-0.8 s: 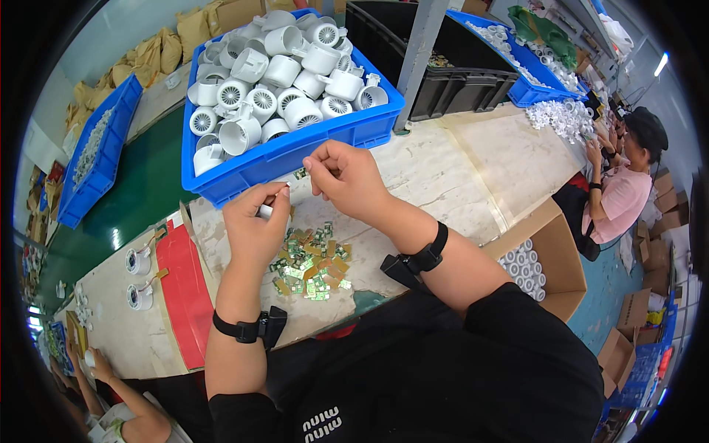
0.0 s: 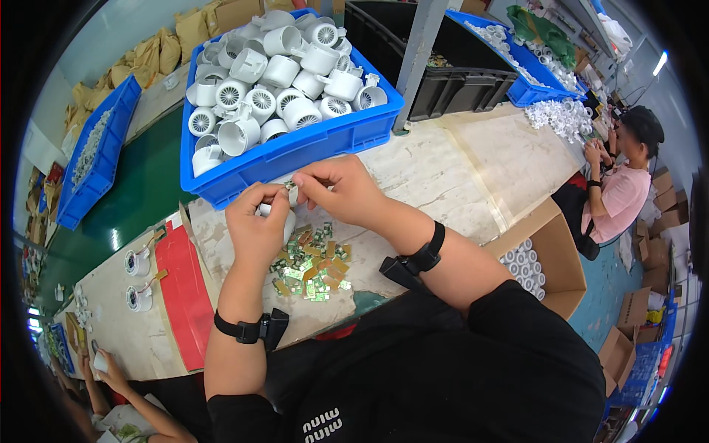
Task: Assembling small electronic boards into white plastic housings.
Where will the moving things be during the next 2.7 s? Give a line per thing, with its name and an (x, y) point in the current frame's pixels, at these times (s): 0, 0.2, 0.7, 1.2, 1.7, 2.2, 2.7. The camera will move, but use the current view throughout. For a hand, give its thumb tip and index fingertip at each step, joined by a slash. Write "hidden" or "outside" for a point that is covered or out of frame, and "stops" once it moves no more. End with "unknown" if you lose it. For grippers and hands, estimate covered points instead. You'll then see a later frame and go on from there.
white plastic housing: (280, 221) (285, 225) (285, 230) (279, 233) (285, 232) (225, 235) (141, 299)
small green circuit board: (291, 185) (293, 185) (296, 189) (293, 198) (295, 198) (246, 206) hidden
left hand: (284, 193)/(284, 194) (286, 191)/(288, 194) (290, 196)/(293, 199) (287, 203)/(289, 207) (290, 204)/(293, 210) (230, 221)/(229, 222) (167, 290)/(143, 280)
right hand: (296, 178)/(299, 194) (298, 180)/(305, 189) (301, 184)/(305, 201) (301, 189)/(304, 201) (300, 198)/(302, 199) (313, 160)/(319, 169) (290, 215)/(294, 213)

